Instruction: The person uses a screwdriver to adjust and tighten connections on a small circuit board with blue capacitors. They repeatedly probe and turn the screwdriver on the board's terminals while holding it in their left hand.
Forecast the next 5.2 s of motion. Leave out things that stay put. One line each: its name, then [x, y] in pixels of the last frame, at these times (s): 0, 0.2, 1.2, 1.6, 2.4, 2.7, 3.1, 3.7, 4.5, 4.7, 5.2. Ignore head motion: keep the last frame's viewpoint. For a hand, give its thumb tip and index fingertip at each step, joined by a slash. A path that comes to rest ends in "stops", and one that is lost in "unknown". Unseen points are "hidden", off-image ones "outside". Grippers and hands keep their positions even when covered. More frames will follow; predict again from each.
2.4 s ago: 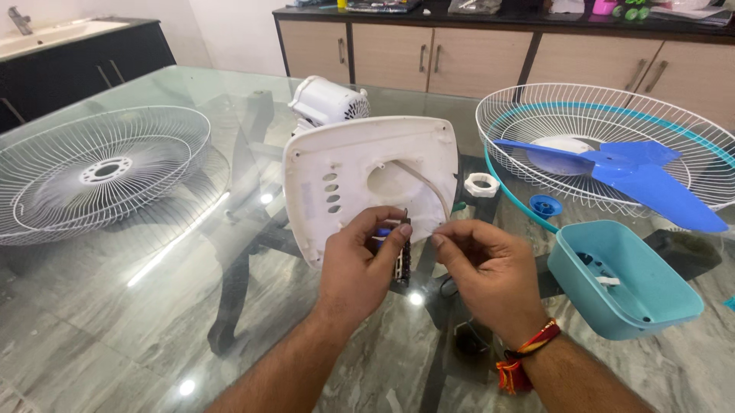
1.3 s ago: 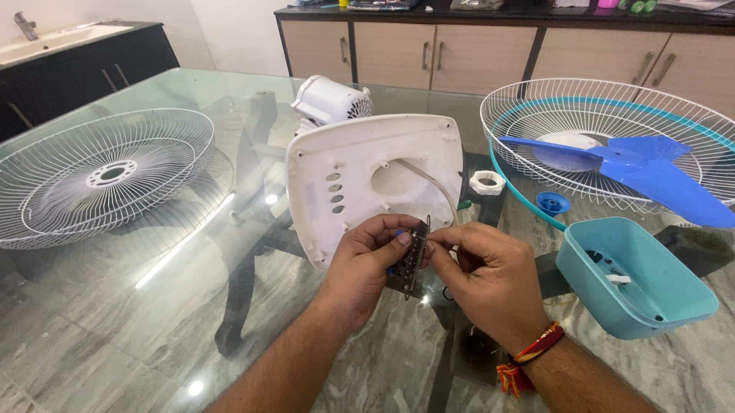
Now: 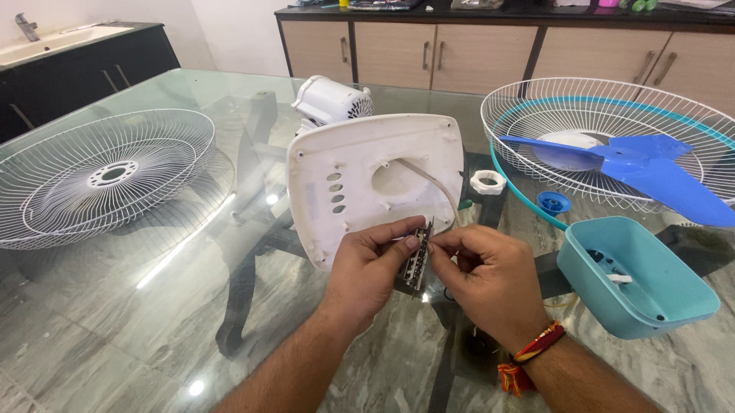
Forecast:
left hand: [415, 240]/[426, 223] [417, 242]/[427, 221] [414, 238]/[421, 238] [420, 249]/[424, 236] [423, 253]/[422, 247] [423, 252]/[426, 239] [423, 252]/[427, 242] [417, 253]/[424, 245] [417, 251]/[418, 236] stops

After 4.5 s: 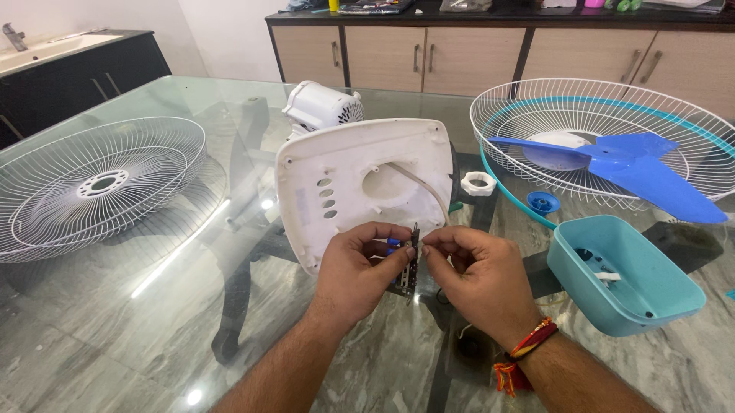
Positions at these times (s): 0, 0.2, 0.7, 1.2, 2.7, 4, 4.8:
right hand: [427, 254]/[426, 244] [429, 255]/[426, 245] [428, 257]/[426, 247] [429, 261]/[426, 255] [424, 257]/[420, 243] [429, 260]/[422, 260] [429, 253]/[422, 249]

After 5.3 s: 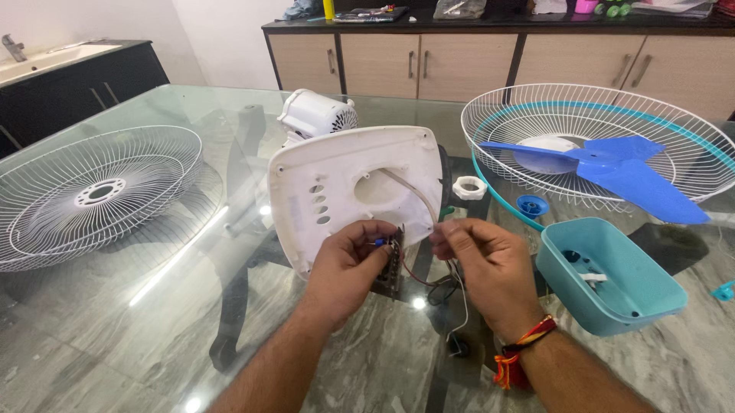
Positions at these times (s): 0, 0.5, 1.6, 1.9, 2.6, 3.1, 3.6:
right hand: [448, 227]/[435, 231] [444, 280]/[428, 268] [411, 275]/[422, 265] [400, 287]/[401, 273] [412, 270]/[409, 253] [407, 274]/[405, 255] [422, 249]/[421, 245]

